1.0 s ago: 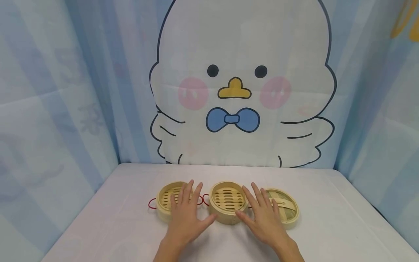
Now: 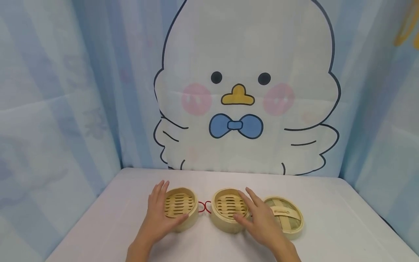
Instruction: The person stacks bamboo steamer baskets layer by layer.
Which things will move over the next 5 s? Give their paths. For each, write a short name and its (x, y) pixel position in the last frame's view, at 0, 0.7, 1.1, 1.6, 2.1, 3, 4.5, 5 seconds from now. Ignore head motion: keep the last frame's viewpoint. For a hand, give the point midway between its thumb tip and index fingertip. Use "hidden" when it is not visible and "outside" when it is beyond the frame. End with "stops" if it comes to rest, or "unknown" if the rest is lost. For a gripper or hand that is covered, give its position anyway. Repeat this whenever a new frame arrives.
bamboo steamer basket with red handles: (230, 209) (230, 209) (230, 209) (230, 209) (230, 209) (229, 209) (229, 193) (218, 185)
left hand: (181, 196) (176, 200) (174, 203) (173, 205) stops
right hand: (236, 201) (232, 209) (232, 211) (233, 215) (235, 218) (237, 221) (236, 205) (224, 196)

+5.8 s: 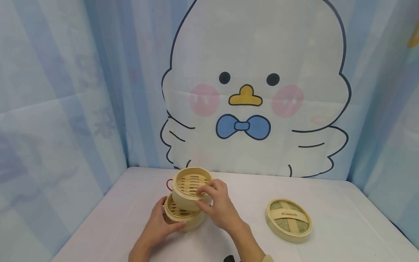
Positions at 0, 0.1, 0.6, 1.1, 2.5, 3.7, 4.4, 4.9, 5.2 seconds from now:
bamboo steamer basket with red handles: (192, 187) (190, 189) (183, 195) stops
left hand: (177, 207) (177, 207) (176, 208) (178, 207) (178, 207) (170, 197) (177, 195) stops
right hand: (199, 198) (196, 200) (188, 204) (187, 206) (186, 206) (213, 199) (234, 195) (250, 194) (260, 194)

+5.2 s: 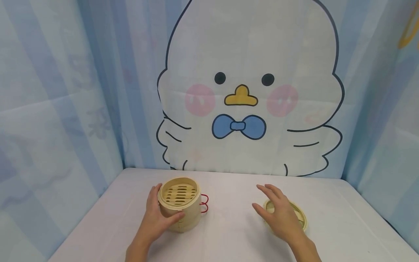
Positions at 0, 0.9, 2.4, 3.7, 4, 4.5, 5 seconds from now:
woven bamboo steamer lid: (288, 216) (288, 216) (284, 217) (263, 201) (256, 197) (241, 190) (223, 185)
right hand: (255, 193) (276, 200) (281, 213) (263, 197) (256, 193) (243, 186) (226, 182)

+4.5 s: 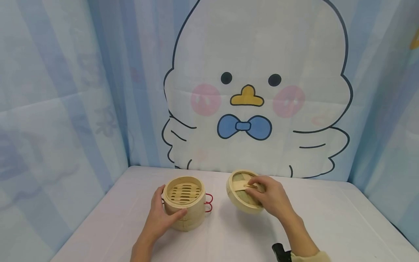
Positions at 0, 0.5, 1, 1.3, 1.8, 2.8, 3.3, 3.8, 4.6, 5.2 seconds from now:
woven bamboo steamer lid: (247, 191) (229, 184) (211, 182) (202, 181) (192, 183) (182, 186) stops
right hand: (248, 186) (231, 182) (214, 178) (205, 178) (193, 179) (183, 182) stops

